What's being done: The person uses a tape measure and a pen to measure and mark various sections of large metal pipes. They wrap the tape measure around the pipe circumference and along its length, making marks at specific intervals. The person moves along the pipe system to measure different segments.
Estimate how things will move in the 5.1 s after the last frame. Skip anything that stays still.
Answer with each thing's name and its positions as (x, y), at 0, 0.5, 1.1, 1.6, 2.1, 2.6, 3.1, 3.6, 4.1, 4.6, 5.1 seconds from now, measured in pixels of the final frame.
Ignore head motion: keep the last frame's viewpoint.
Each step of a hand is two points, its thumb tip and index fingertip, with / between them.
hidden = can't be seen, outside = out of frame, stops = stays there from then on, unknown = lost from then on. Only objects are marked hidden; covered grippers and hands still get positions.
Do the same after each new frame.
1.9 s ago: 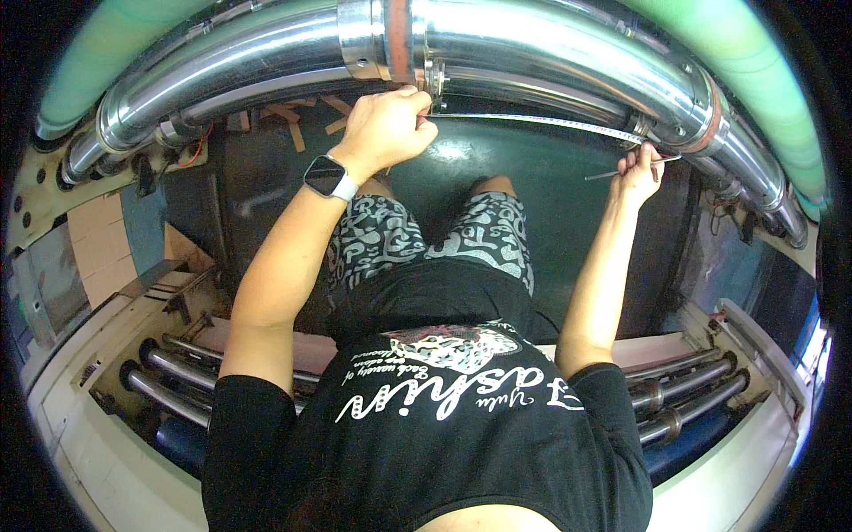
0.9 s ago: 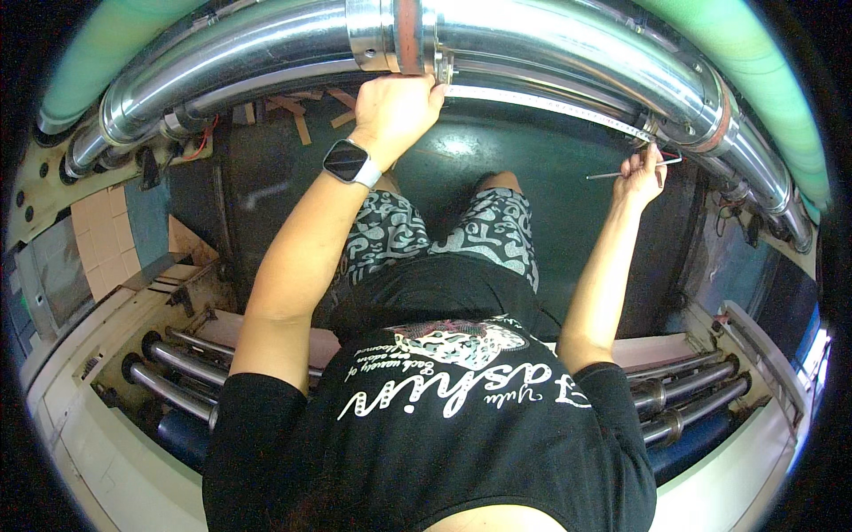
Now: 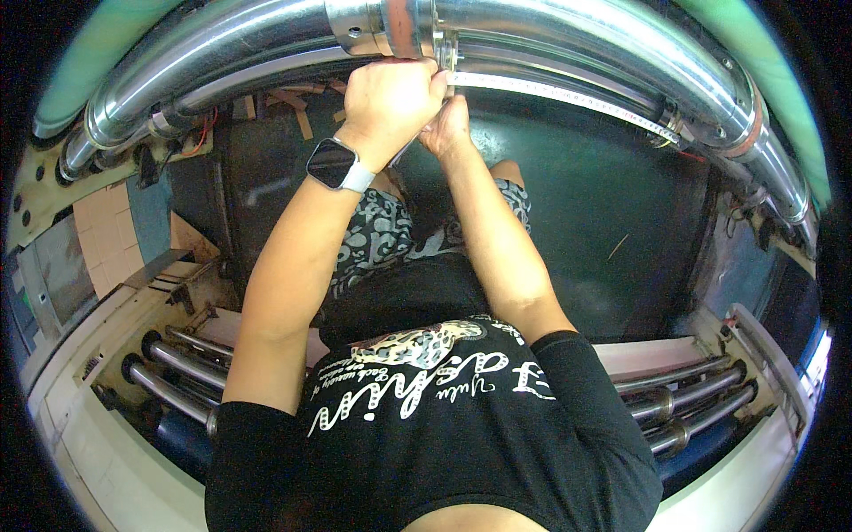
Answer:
green tape measure: (437, 80) (442, 80) (443, 80) (444, 81) (435, 84) (386, 208) (276, 267) (264, 238) (251, 230) (259, 218) (256, 224)
metal hex keys: (415, 138) (412, 143) (412, 144) (412, 145) (444, 157) (476, 166) (502, 115) (511, 91) (501, 87) (501, 109) (503, 100)
small steel shaft collar: (449, 56) (452, 57) (453, 55) (452, 56) (431, 78) stops
left hand: (448, 77)/(429, 79) (451, 78)/(433, 80) (453, 79)/(434, 78) (452, 79)/(432, 79) (448, 83)/(426, 87) (428, 178)/(407, 183) (279, 220)/(277, 236) (280, 188)/(275, 209) (275, 194)/(267, 206) (286, 180)/(277, 195) (282, 188)/(274, 200)
right hand: (457, 77)/(423, 82) (464, 77)/(429, 76) (465, 76)/(428, 77) (466, 78)/(427, 79) (465, 91)/(440, 104) (468, 165)/(475, 160) (472, 112)/(473, 110) (474, 100)/(478, 100) (469, 97)/(478, 100) (466, 110)/(475, 111) (461, 100)/(481, 100)

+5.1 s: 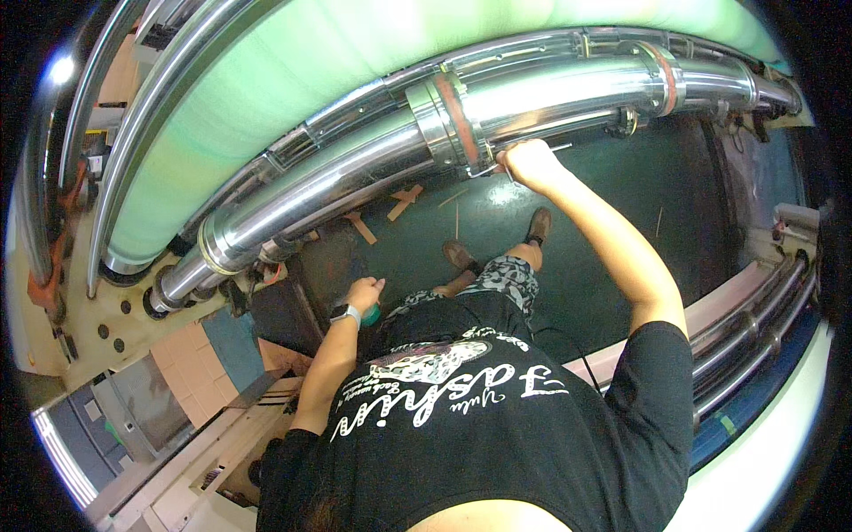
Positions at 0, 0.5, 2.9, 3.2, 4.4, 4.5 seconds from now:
green tape measure: (369, 315) (370, 316) hidden hidden (377, 340) (378, 326)
metal hex keys: (522, 158) (453, 197) (530, 177) (520, 168) (487, 193) (482, 192)
right hand: (497, 170)/(508, 164) (444, 190)/(434, 201) (509, 182)/(517, 178) (511, 175)/(513, 173) (482, 190)/(484, 199) (481, 190)/(482, 199)

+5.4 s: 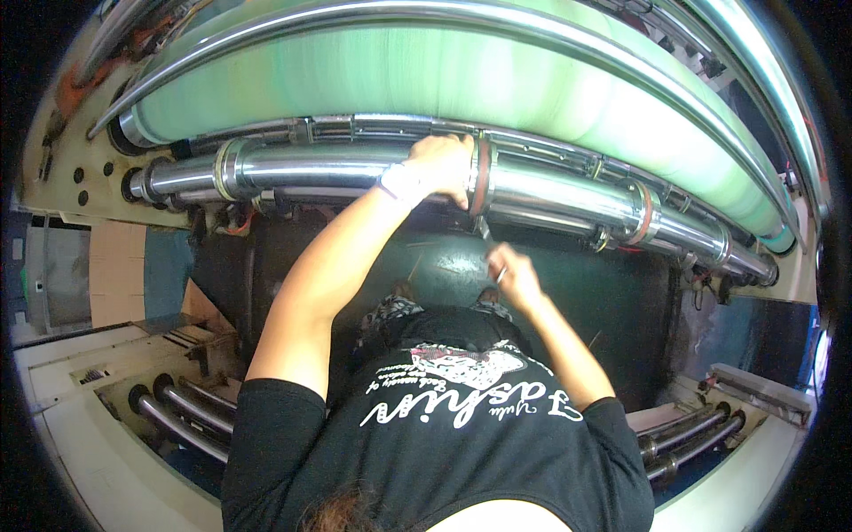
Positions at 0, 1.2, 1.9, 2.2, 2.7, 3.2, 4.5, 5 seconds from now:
green tape measure: hidden hidden hidden hidden hidden hidden (379, 239) (412, 223)
metal hex keys: (490, 243) (488, 137) (485, 136) (486, 136) (505, 220) (500, 206) (438, 216) (445, 215)
left hand: (461, 204)/(465, 142) (471, 206)/(478, 142) (473, 206)/(479, 142) (473, 208)/(478, 144) (461, 219)/(464, 149) (472, 219)/(469, 149) (409, 193)/(402, 205) (432, 170)/(427, 189)
right hand: (492, 255)/(492, 259) (492, 143)/(498, 148) (493, 142)/(499, 147) (493, 143)/(498, 148) (509, 219)/(516, 216) (505, 211)/(513, 204) (454, 201)/(432, 208) (472, 198)/(440, 198)

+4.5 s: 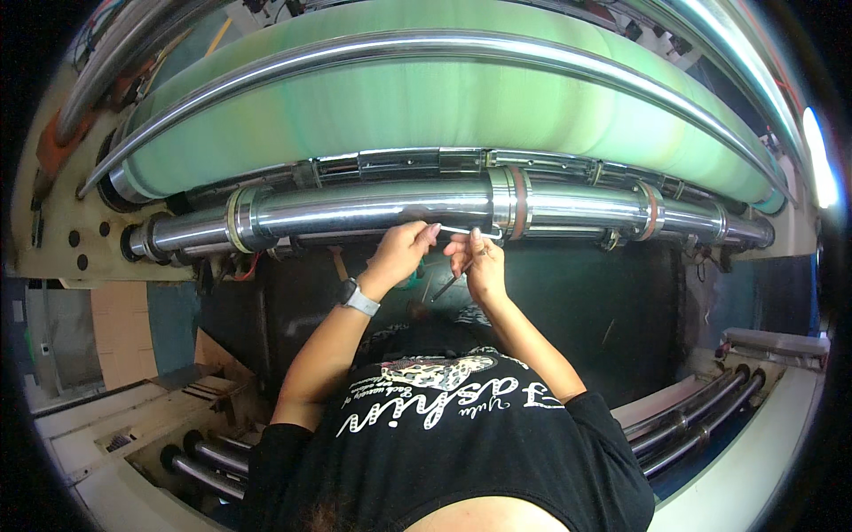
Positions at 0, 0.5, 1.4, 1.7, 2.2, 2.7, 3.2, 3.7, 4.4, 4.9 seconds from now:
green tape measure: (410, 277) (441, 256) (337, 324) (261, 336) (262, 342) (255, 342) (252, 338) (262, 334) (241, 350) (253, 340)
metal hex keys: (463, 246) (471, 244) (458, 248) (467, 243) (491, 231) (490, 232) (489, 232) (463, 247) (323, 271) (342, 259)
left hand: (435, 228)/(427, 240) (454, 203)/(450, 221) (354, 286)/(353, 298) (274, 302)/(275, 313) (278, 311)/(277, 321) (272, 313)/(270, 321) (269, 311)/(268, 318) (278, 307)/(277, 314) (258, 323)/(256, 330) (275, 314)/(271, 321)
right hand: (477, 229)/(454, 238) (493, 224)/(462, 227) (499, 223)/(484, 219) (514, 221)/(496, 220) (520, 217)/(509, 211) (518, 217)/(506, 210) (517, 216)/(506, 211) (486, 235)/(475, 232) (329, 278)/(328, 275) (327, 262)/(326, 256)

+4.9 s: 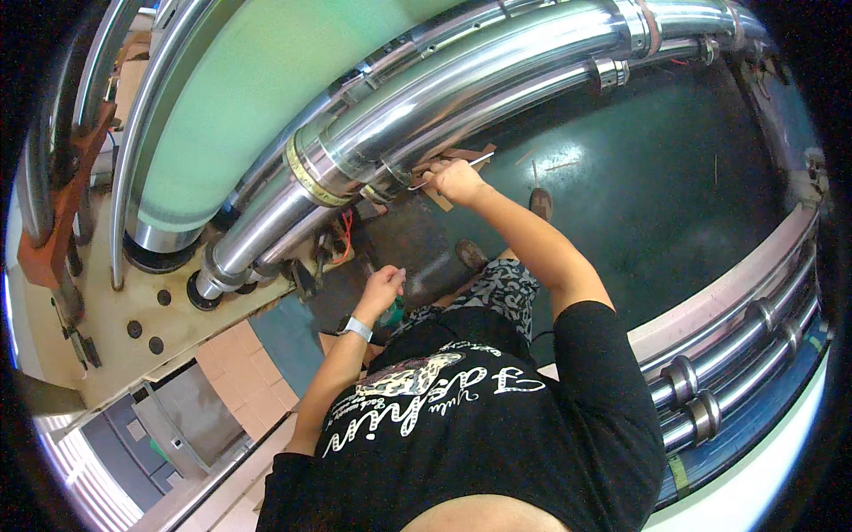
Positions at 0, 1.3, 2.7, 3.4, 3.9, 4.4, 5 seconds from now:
green tape measure: (390, 314) (362, 305) (368, 218) (374, 218) (361, 227) stops
metal hex keys: (453, 172) (406, 220) (424, 199) (418, 205) (407, 204) (406, 203) (412, 193)
small steel shaft collar: (385, 184) (387, 186) (416, 163) stops
left hand: (403, 271)/(402, 281) (357, 261)/(362, 264) (334, 193)/(363, 177) (351, 197)/(379, 172) (340, 199)/(366, 192) (334, 198)/(369, 190) (333, 192)/(375, 179)
right hand: (436, 183)/(431, 177) (398, 195)/(394, 189) (421, 203)/(425, 201) (419, 215)/(423, 204) (402, 191)/(403, 196) (392, 177)/(392, 183) (393, 176)/(392, 179)

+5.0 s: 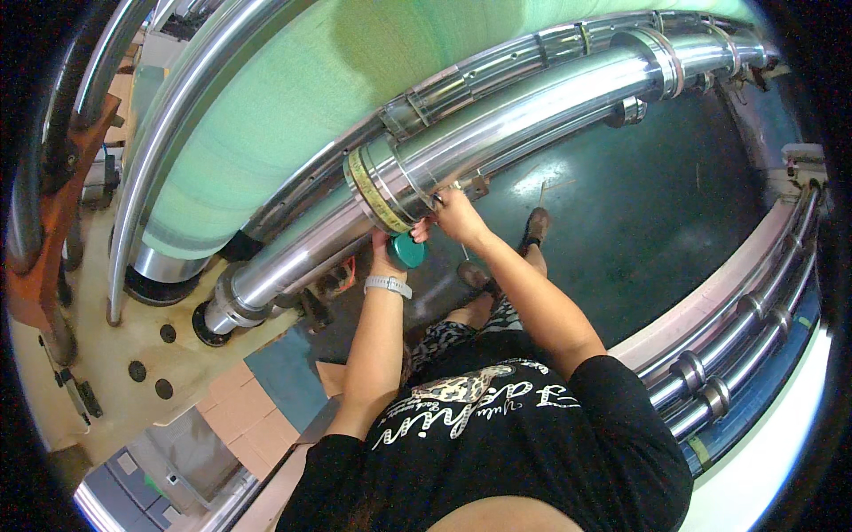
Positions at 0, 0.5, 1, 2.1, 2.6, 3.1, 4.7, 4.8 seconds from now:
green tape measure: (406, 250) (405, 251) (396, 256) hidden (320, 212) hidden (413, 299) (409, 273)
metal hex keys: (450, 218) (444, 215) (438, 222) (415, 229) (418, 243) (497, 225) (664, 140) (655, 127)
steel shaft collar with yellow band: (386, 185) (386, 185) (386, 185) (389, 182) (395, 181) (404, 176) (432, 160) (432, 160)
left hand: (377, 218)/(415, 205) (380, 217)/(413, 213) (379, 213)/(406, 216) (407, 236)/(353, 163) (373, 189)/(350, 144) (415, 211)/(367, 138) (425, 267)/(424, 271) (418, 241)/(415, 242)
right hand: (431, 201)/(428, 204) (436, 216)/(443, 214) (425, 205)/(418, 204) (399, 215)/(395, 213) (413, 229)/(410, 228) (488, 206)/(483, 207) (658, 110)/(660, 115) (645, 101)/(647, 106)

